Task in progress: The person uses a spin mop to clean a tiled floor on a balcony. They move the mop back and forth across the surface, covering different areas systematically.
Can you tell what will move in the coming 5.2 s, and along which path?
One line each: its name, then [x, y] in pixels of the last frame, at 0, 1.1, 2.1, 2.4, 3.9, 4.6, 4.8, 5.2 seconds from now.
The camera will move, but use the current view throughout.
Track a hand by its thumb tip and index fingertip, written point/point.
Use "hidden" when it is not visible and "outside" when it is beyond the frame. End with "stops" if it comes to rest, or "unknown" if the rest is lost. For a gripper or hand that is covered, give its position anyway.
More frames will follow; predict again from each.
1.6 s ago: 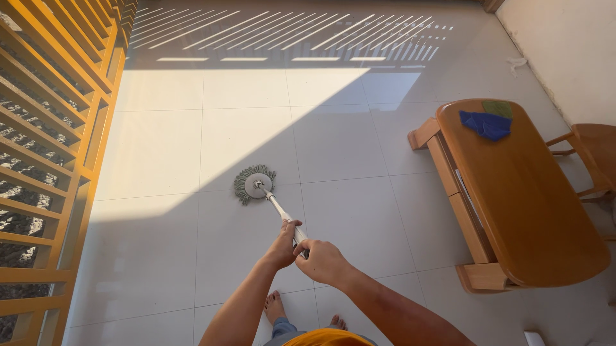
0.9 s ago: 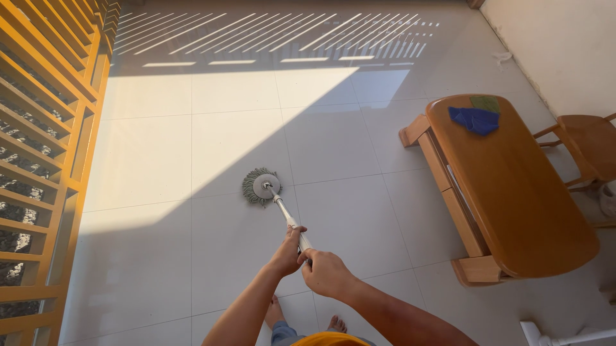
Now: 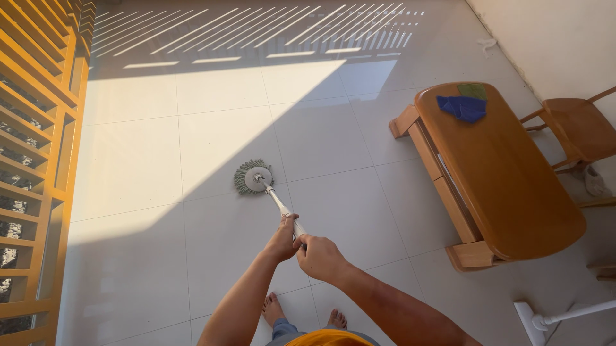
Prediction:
spin mop with white handle and grey-green head: [269, 190] [285, 194] [276, 207] [269, 197] [267, 282] [244, 290] [235, 319] [218, 321]
left hand: [300, 243]/[298, 216] [316, 249]/[324, 224] [301, 256]/[309, 248] [294, 252]/[303, 241] [311, 332]/[313, 305] outside/[288, 330] outside outside
right hand: [303, 247]/[298, 245] [323, 251]/[317, 247] [304, 261]/[296, 264] [297, 259]/[290, 260] outside outside outside outside

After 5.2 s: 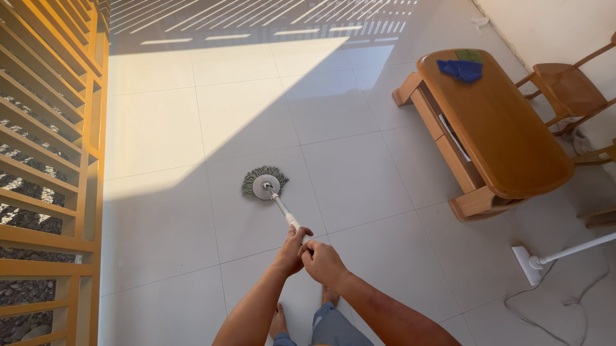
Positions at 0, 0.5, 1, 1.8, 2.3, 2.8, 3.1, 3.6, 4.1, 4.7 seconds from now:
spin mop with white handle and grey-green head: [275, 196] [268, 220] [261, 217] [227, 215] [188, 223] [248, 221] [259, 197] [255, 186] [245, 191] [239, 187]
left hand: [306, 250]/[311, 236] [308, 287]/[313, 272] [301, 285]/[306, 267] [285, 279]/[287, 260] [248, 274]/[251, 257] [289, 262]/[294, 246] [298, 234]/[300, 219] [286, 212]/[287, 207] [277, 219]/[277, 213] [278, 217]/[275, 208]
right hand: [308, 253]/[299, 257] [309, 294]/[300, 301] [299, 291]/[291, 299] [284, 286]/[278, 297] [246, 278]/[242, 285] [287, 268]/[282, 277] [298, 230]/[294, 234] [285, 198]/[281, 202] [270, 212]/[271, 212] [268, 211]/[272, 218]

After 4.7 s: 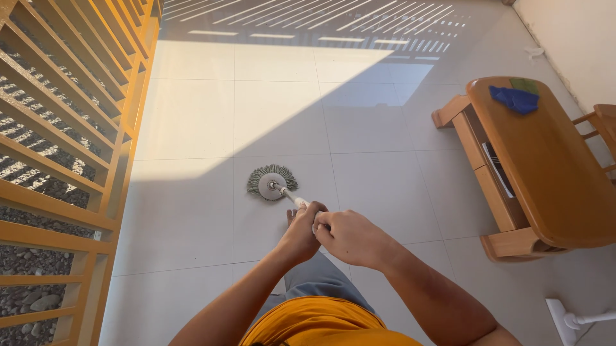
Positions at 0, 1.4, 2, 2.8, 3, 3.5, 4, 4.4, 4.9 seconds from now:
spin mop with white handle and grey-green head: [284, 191] [293, 221] [299, 222] [298, 210] [306, 219] [331, 216] [360, 223] [373, 191] [393, 184]
left hand: [317, 229]/[315, 218] [318, 311]/[328, 282] [320, 315]/[331, 289] [311, 297]/[324, 270] [323, 316]/[336, 290] [334, 308]/[347, 289] [367, 330]/[380, 306] [368, 278]/[382, 258] [390, 272]/[404, 251]
right hand: [320, 225]/[320, 233] [330, 332]/[333, 297] [327, 340]/[332, 304] [314, 314]/[322, 283] [331, 337]/[337, 301] [337, 323]/[347, 296] [374, 342]/[380, 311] [383, 288]/[387, 265] [412, 278]/[413, 256]

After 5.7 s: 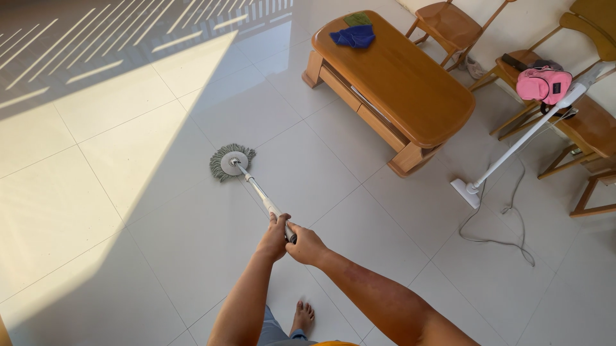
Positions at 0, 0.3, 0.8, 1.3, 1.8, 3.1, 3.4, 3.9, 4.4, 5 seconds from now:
spin mop with white handle and grey-green head: [248, 178] [247, 173] [232, 148] [225, 132] [224, 133] [241, 134] [241, 127] [252, 137] [251, 144] [259, 146]
left hand: [287, 242]/[289, 218] [291, 243]/[295, 222] [273, 218]/[275, 194] [260, 199]/[264, 178] [268, 198]/[271, 179] [271, 207]/[278, 185] [268, 196]/[275, 174] [276, 208]/[284, 186] [278, 216]/[286, 194] [284, 223]/[292, 202]
right hand: [290, 247]/[289, 225] [296, 246]/[293, 225] [270, 213]/[271, 195] [251, 191]/[256, 176] [259, 192]/[264, 177] [264, 201]/[272, 186] [258, 186]/[267, 172] [268, 201]/[277, 186] [268, 211]/[277, 194] [275, 218]/[285, 202]

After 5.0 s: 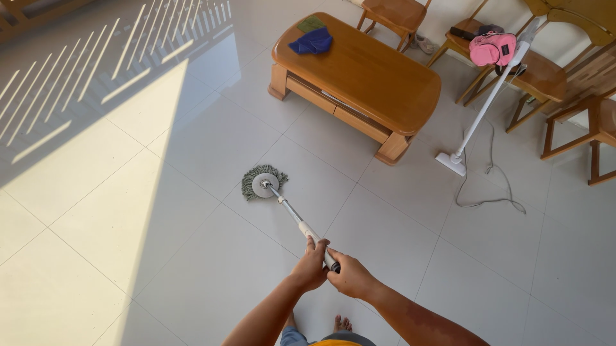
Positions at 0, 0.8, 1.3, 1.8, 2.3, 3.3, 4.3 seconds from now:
spin mop with white handle and grey-green head: [281, 199] [270, 189] [274, 190] [273, 184] [278, 184] [288, 215] [302, 308]
left hand: [327, 268]/[327, 244] [313, 249]/[315, 227] [319, 259]/[320, 237] [309, 249]/[314, 228] [315, 242]/[317, 221] [335, 284]/[334, 260] outside/[351, 330]
right hand: [330, 275]/[328, 251] [318, 252]/[303, 240] [321, 263]/[312, 243] [316, 253]/[306, 234] [318, 246]/[318, 228] [344, 294]/[338, 270] outside

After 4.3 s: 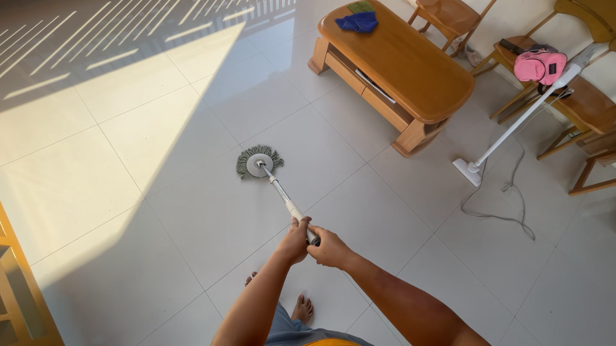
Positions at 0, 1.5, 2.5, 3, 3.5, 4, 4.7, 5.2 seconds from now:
spin mop with white handle and grey-green head: [272, 179] [205, 250] [215, 284] [225, 274] [245, 282] [261, 296] [263, 303] [256, 310]
left hand: [306, 246]/[310, 220] [260, 304]/[256, 274] [297, 323]/[286, 297] [293, 307]/[281, 281] [314, 302]/[302, 279] [341, 310]/[326, 290] [338, 318]/[324, 297] [334, 324]/[320, 302]
right hand: [313, 247]/[312, 227] [258, 324]/[255, 292] outside/[294, 318] [306, 328]/[290, 297] [335, 325]/[317, 296] [370, 333]/[343, 307] [367, 340]/[341, 313] outside/[338, 322]

